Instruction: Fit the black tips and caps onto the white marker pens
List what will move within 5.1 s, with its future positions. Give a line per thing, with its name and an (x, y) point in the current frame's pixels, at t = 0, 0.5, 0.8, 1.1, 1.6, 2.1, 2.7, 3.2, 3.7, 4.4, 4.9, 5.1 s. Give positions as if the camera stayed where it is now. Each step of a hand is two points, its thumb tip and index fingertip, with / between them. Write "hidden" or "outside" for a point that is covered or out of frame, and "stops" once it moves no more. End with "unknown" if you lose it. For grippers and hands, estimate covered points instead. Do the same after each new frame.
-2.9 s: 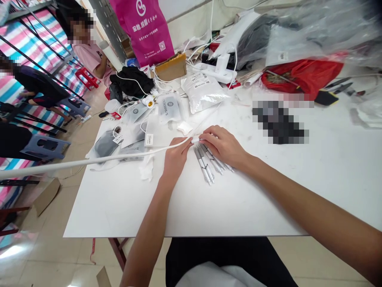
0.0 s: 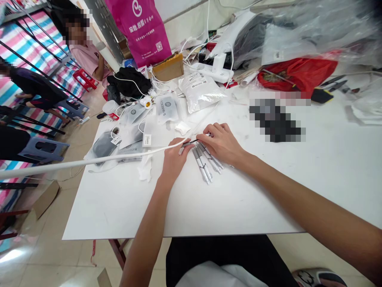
white marker pen with grey grip: (196, 140) (201, 133) (199, 135) (199, 135) (199, 134) (199, 135) (198, 135) (197, 138) (197, 136) stops
grey pen cap section: (181, 149) (178, 149) (179, 150) (177, 149) (176, 148) (175, 149) (174, 148) (173, 146) hidden hidden (170, 145) (171, 146)
left hand: (194, 145)/(192, 141) (185, 140)/(189, 136) (185, 141)/(189, 138) (186, 140)/(186, 139) (185, 140)/(186, 134) (183, 140)/(186, 137) (183, 140)/(186, 137) (182, 142)/(189, 140) (180, 140)/(185, 137) (179, 141)/(184, 132) (180, 138)/(180, 131) (182, 139)/(182, 132)

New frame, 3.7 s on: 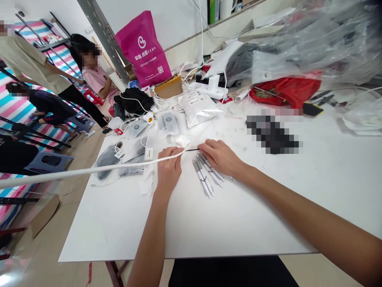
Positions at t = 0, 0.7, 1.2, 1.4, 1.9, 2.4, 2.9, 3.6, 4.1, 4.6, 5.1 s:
white marker pen with grey grip: (196, 149) (197, 148) (198, 146) (197, 148) (199, 145) (211, 130) (206, 135) (200, 145) stops
grey pen cap section: hidden hidden (171, 158) (172, 159) (171, 160) hidden hidden (174, 148) (177, 149) (175, 146) (180, 149)
left hand: (181, 153)/(185, 150) (179, 154)/(184, 146) (180, 151)/(180, 145) (182, 152)/(182, 146) (178, 151)/(182, 146) (208, 144)/(206, 142) (190, 139)/(187, 143) (179, 142)/(179, 143) (183, 145)/(182, 144) (179, 143)/(180, 139) (184, 149)/(186, 141)
right hand: (201, 151)/(198, 152) (203, 150)/(200, 151) (203, 148)/(199, 148) (202, 149)/(198, 149) (203, 147)/(199, 148) (215, 133)/(210, 135) (210, 138)/(206, 140) (204, 147)/(201, 149) stops

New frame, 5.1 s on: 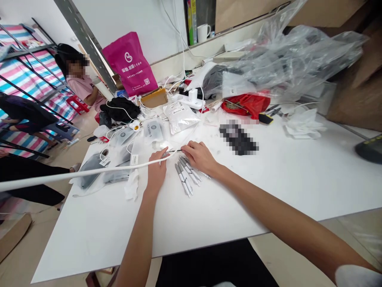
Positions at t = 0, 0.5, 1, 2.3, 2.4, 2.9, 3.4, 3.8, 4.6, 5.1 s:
white marker pen with grey grip: (180, 151) (179, 154) (179, 154) (178, 153) (179, 154) (178, 151) (182, 155) (184, 159) stops
left hand: (167, 155)/(169, 148) (176, 160)/(175, 152) (176, 157)/(177, 158) (173, 158)/(177, 155) (173, 158)/(177, 154) (169, 157)/(173, 155) (173, 160)/(180, 157) (182, 162)/(185, 157) stops
right hand: (184, 152)/(182, 152) (186, 154)/(180, 155) (180, 156)/(181, 156) (182, 155)/(178, 154) (182, 155)/(178, 154) (183, 152)/(179, 149) (187, 158)/(182, 155) (188, 161)/(182, 158) (188, 161)/(185, 158) (189, 161)/(185, 161)

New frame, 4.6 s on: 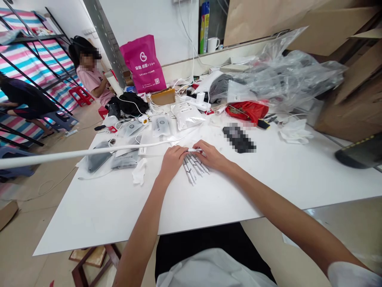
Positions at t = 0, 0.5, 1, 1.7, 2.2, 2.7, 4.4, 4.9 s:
white marker pen with grey grip: (193, 151) (191, 150) (192, 150) (193, 150) (200, 146) (199, 141) (231, 136) (229, 138)
right hand: (194, 152)/(192, 150) (195, 152)/(191, 153) (195, 152)/(191, 152) (195, 153)/(191, 148) (196, 147)/(196, 148) (199, 142)/(199, 142) (240, 121)/(241, 132) (239, 121)/(238, 133)

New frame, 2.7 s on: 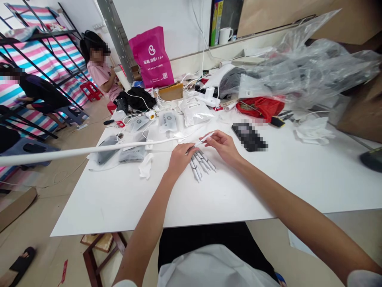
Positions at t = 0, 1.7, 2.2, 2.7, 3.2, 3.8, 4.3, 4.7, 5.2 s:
white marker pen with grey grip: (207, 138) (242, 134) (240, 136) (221, 129) (213, 153) (211, 161) stops
white marker pen with grey grip: hidden (194, 166) (194, 166) (194, 166) (194, 166) (185, 174) (182, 156) (205, 138) (233, 136)
right hand: (208, 139)/(207, 139) (252, 119)/(252, 131) (251, 118)/(249, 131) (237, 122)/(228, 127) (216, 168)/(209, 156) (202, 160)/(199, 154) (202, 147)/(202, 143) (211, 132)/(208, 139) (243, 120)/(243, 135)

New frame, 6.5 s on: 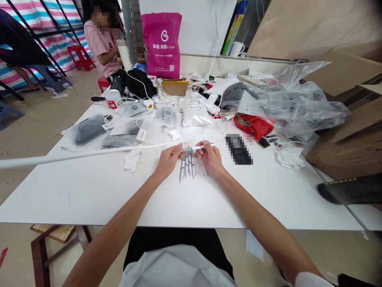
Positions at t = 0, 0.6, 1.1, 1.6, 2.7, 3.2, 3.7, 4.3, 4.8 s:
left hand: (184, 145)/(183, 158) (183, 146)/(184, 158) (184, 151)/(189, 150) (179, 151)/(183, 155) (179, 151)/(185, 150) (175, 147)/(179, 145) (177, 148)/(180, 146) (178, 149)/(181, 146) (187, 156)/(189, 154)
right hand: (204, 140)/(199, 147) (200, 142)/(198, 147) (195, 150)/(196, 151) (197, 152)/(190, 152) (194, 152)/(191, 151) (201, 147)/(198, 147) (200, 148)/(196, 147) (198, 149)/(195, 149) (189, 155)/(188, 154)

